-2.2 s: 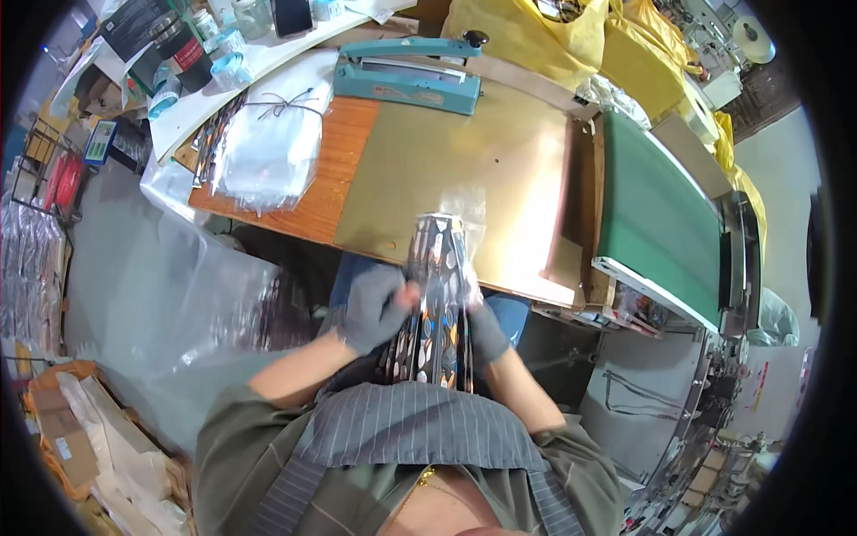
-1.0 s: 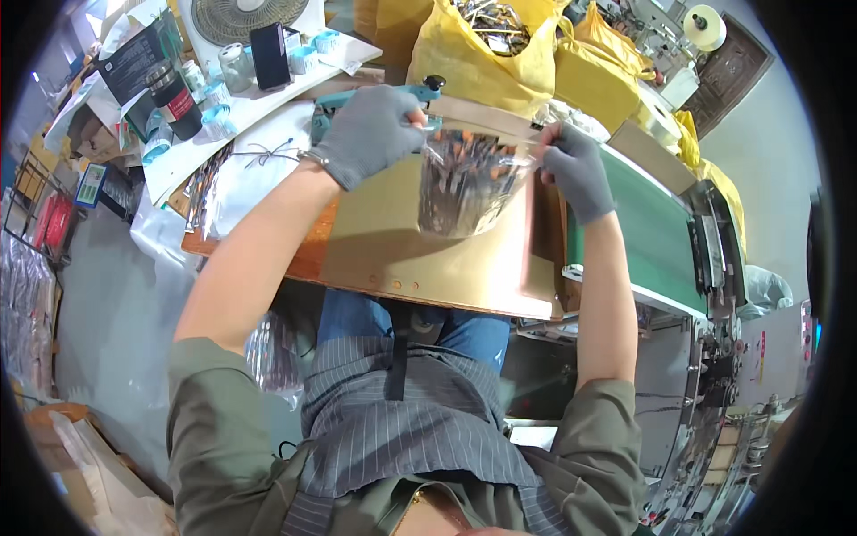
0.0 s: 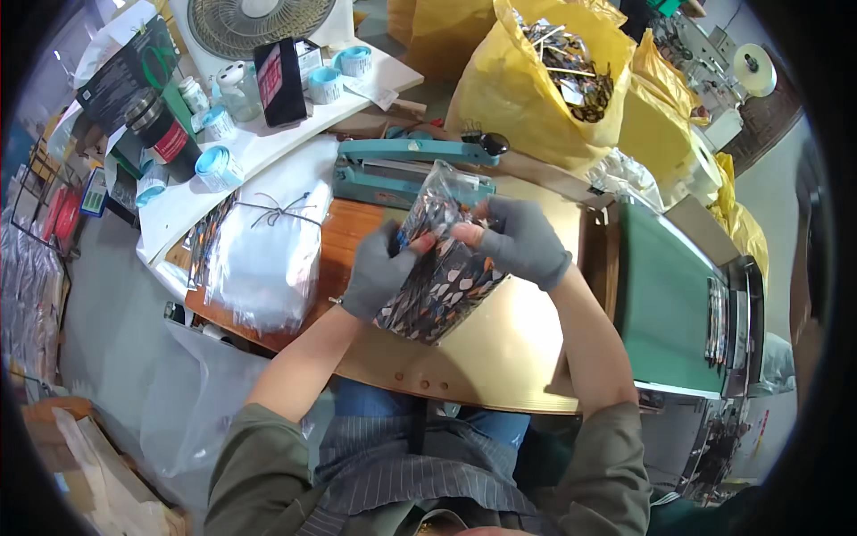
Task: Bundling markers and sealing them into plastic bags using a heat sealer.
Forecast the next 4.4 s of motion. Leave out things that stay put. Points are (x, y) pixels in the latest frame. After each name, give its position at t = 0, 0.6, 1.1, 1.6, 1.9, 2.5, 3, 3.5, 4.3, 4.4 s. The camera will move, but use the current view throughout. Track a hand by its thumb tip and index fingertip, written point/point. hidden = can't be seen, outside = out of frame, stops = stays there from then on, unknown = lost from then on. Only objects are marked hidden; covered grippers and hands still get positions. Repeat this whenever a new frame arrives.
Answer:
clear bag of patterned wrapped sticks: (439, 265) (423, 250) (405, 246) (408, 245) (419, 271) (382, 284) stops
bundle of patterned wrapped sticks: hidden hidden hidden hidden hidden hidden (584, 273) (584, 273) (535, 268) (543, 271)
small clear plastic bag: hidden hidden hidden hidden hidden (267, 259) (378, 326) (415, 329) (433, 237) (422, 233)
teal heat sealer arm: (418, 149) (405, 132) (405, 159) (411, 139) stops
left hand: (430, 238)/(416, 240) (424, 211)/(420, 214) (406, 213)/(402, 210) (406, 218)/(400, 209) (408, 318)/(397, 295) (265, 256)/(258, 259) (397, 338)/(394, 324) (388, 331)/(413, 297) (495, 271)/(481, 243) (479, 266)/(469, 245)
right hand: (466, 217)/(475, 227) (455, 104)/(476, 102) (475, 152)/(482, 157) (458, 219)/(493, 182) (418, 329)/(439, 295) (471, 376)/(480, 361) (411, 346)/(415, 341) (521, 325)/(553, 291) (541, 335)/(558, 321) (509, 371)/(534, 353)

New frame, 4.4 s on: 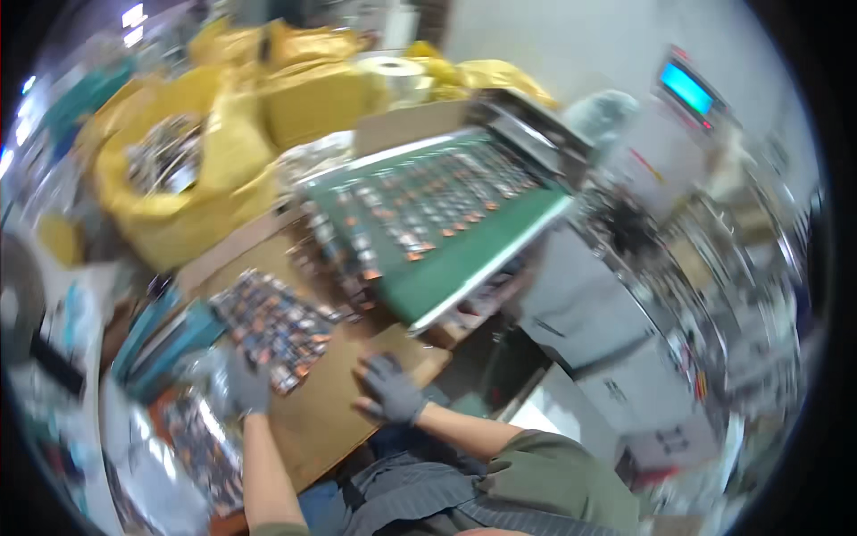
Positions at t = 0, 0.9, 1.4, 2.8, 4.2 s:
bundle of patterned wrapped sticks: (274, 328) (274, 328) (274, 328) (274, 328) (248, 333)
small clear plastic bag: (208, 375) (201, 365) (201, 363) (199, 366) (176, 351)
left hand: (262, 355)/(244, 348) (242, 344)/(225, 342) (244, 343)/(227, 342) (243, 346)/(228, 345) (275, 371)/(227, 327)
right hand: (359, 399)/(361, 368) (353, 399)/(359, 368) (354, 398)/(360, 367) (354, 401)/(359, 370) (262, 353)/(249, 301)

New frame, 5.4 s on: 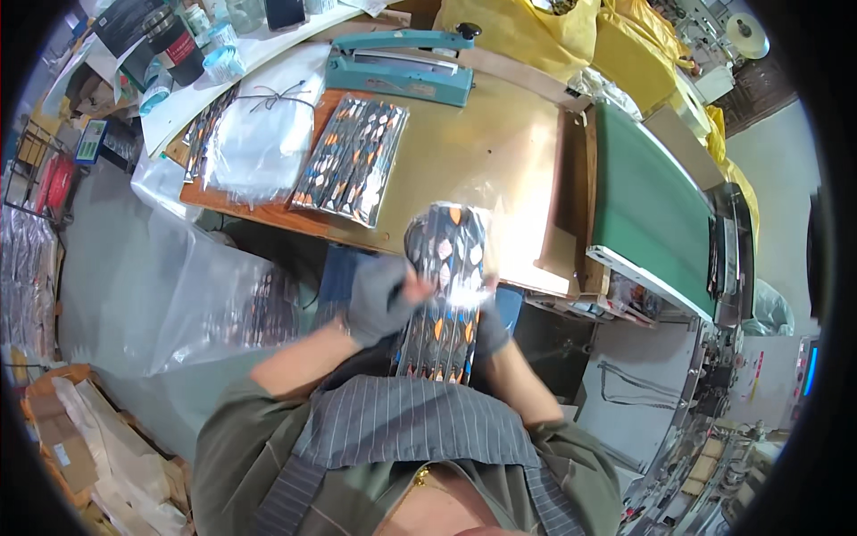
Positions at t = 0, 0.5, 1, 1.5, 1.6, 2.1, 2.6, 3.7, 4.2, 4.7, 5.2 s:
clear bag of patterned wrapped sticks: (352, 159) (352, 159) (352, 159) (352, 159) (352, 159) (352, 159) (352, 159) (96, 257) (223, 278) hidden hidden
bundle of patterned wrapped sticks: (442, 297) (470, 171) (488, 137) (445, 152) (425, 149) (391, 125) (390, 133) (91, 241) (223, 270) hidden hidden
small clear plastic bag: (449, 255) (471, 178) (489, 137) (446, 150) (424, 147) (391, 122) (390, 130) (90, 241) (223, 270) hidden hidden
teal heat sealer arm: (402, 39) (402, 39) (402, 39) (402, 39) (402, 39) (392, 39) (394, 61) (406, 41) stops
large clear plastic sack: (228, 301) (228, 301) (228, 301) (228, 301) (228, 301) (228, 301) (228, 301) (212, 325) (203, 296) (215, 272) (215, 272)
left hand: (432, 287)/(405, 289) (444, 116)/(434, 113) (460, 68)/(451, 75) (484, 74)/(469, 57) (441, 128)/(432, 109) (397, 87)/(395, 95) (392, 99)/(390, 107) (159, 345)/(152, 356) (136, 328)/(149, 348) (94, 273)/(96, 267) (272, 150)/(264, 154)
right hand: (487, 264)/(439, 262) (533, 156)/(537, 148) (566, 114)/(565, 113) (520, 90)/(526, 117) (485, 73)/(497, 97) (445, 13)/(462, 16) (462, 51)/(469, 59) (131, 270)/(114, 251) (246, 230)/(223, 208) (361, 187)/(375, 145) (448, 246)/(466, 219)

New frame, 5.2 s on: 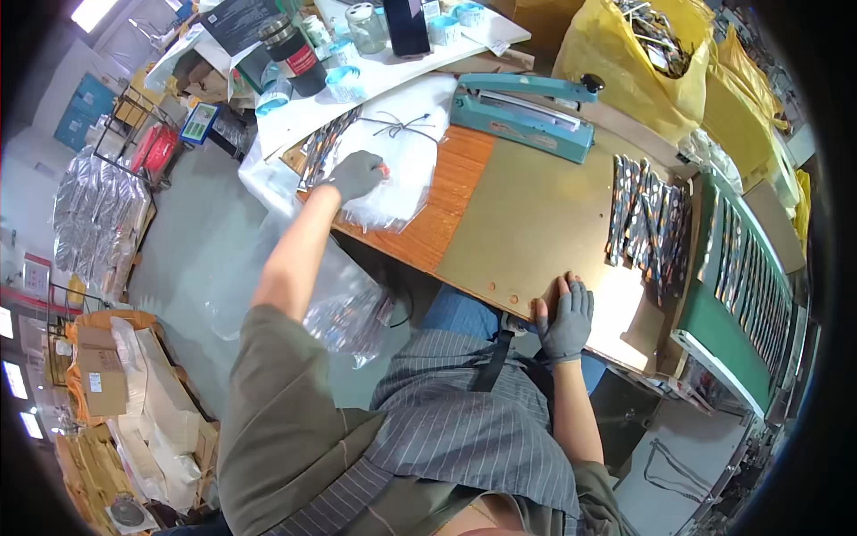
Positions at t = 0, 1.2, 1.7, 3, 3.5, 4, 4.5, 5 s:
bundle of patterned wrapped sticks: (648, 221) (648, 221) (648, 221) (633, 171) (558, 347) (525, 365) (519, 338) (623, 199)
small clear plastic bag: (386, 181) (473, 211) (488, 206) (574, 116) (585, 303) (563, 239) (526, 305) (624, 208)
left hand: (388, 174)/(379, 176) (522, 232)/(512, 201) (535, 238)/(527, 207) (620, 232)/(604, 138) (548, 300)/(571, 294) (557, 277)/(564, 247) (513, 334)/(508, 328) (571, 155)/(561, 156)
right hand: (544, 301)/(566, 277) (550, 305)/(570, 282) (766, 300)/(766, 323) (621, 218)/(632, 170) (568, 271)/(573, 228) (547, 243)/(533, 215) (533, 319)/(541, 315) (672, 194)/(674, 191)

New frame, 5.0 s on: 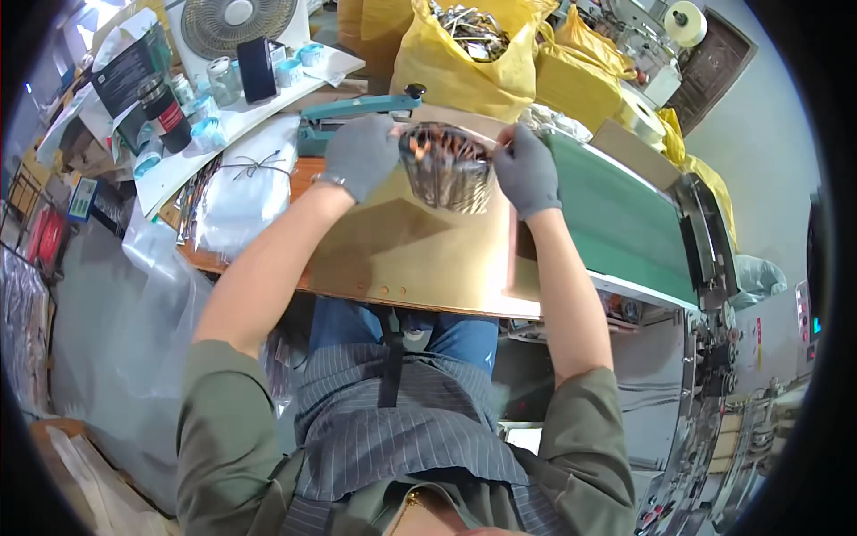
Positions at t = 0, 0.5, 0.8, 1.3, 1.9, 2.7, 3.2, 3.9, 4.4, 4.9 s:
bundle of patterned wrapped sticks: (447, 167) (438, 192) (413, 188) (379, 209) (356, 182) (334, 199) stops
small clear plastic bag: (447, 172) (437, 191) (412, 185) (378, 207) (356, 181) (334, 199) stops
small clear plastic bag: hidden hidden hidden hidden hidden hidden (238, 226) (372, 238) (327, 202) (333, 199)
teal heat sealer arm: (359, 106) (359, 106) (359, 106) (359, 106) (353, 123) (356, 109) stops
left hand: (399, 150)/(392, 155) (405, 147)/(407, 147) (414, 150)/(419, 155) (385, 192)/(380, 190) (350, 168)/(351, 174) (270, 181)/(266, 176) (237, 213)/(230, 218) (325, 222)/(343, 214) (350, 178)/(345, 161) (390, 205)/(373, 187)
right hand: (499, 153)/(501, 150) (512, 163)/(509, 158) (464, 156)/(487, 137) (427, 102)/(439, 104) (412, 110)/(420, 115) (380, 293)/(373, 265) (463, 285)/(454, 282) (401, 238)/(408, 240) (403, 285)/(423, 259) (408, 295)/(428, 264)

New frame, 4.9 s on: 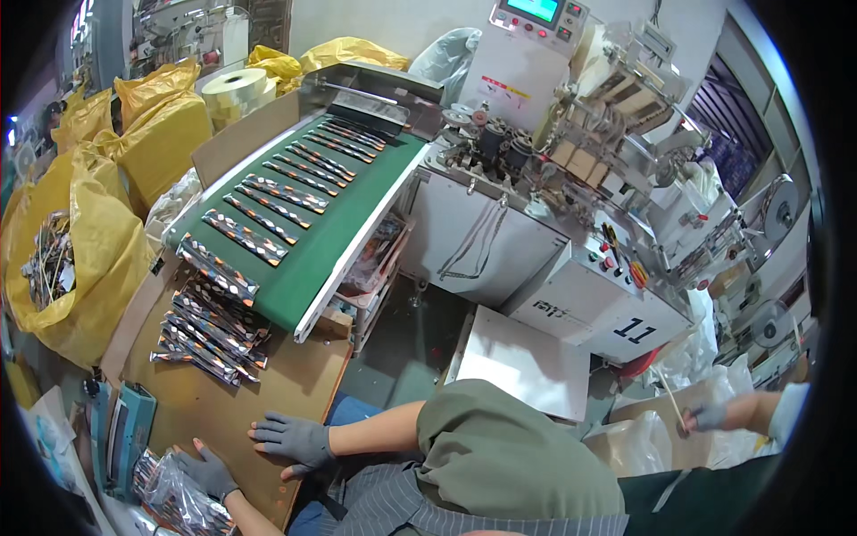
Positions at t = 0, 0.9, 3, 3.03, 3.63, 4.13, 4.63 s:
bundle of patterned wrapped sticks: (214, 328) (214, 328) (214, 328) (214, 328) (195, 414) (139, 444) (205, 480)
small clear plastic bag: (181, 493) (186, 498) (171, 453) (171, 454) (190, 448) (126, 446) hidden
left hand: (192, 442)/(171, 448) (199, 442)/(174, 450) (204, 407)/(174, 410) (203, 410)/(173, 414) (180, 397)/(199, 403) (204, 451)/(154, 411) (223, 477)/(194, 458)
right hand: (287, 477)/(258, 445) (310, 470)/(277, 437) (260, 230)/(267, 207) (244, 256)/(245, 223) (187, 400)/(190, 398) (182, 448)/(157, 423) (204, 509)/(161, 437)

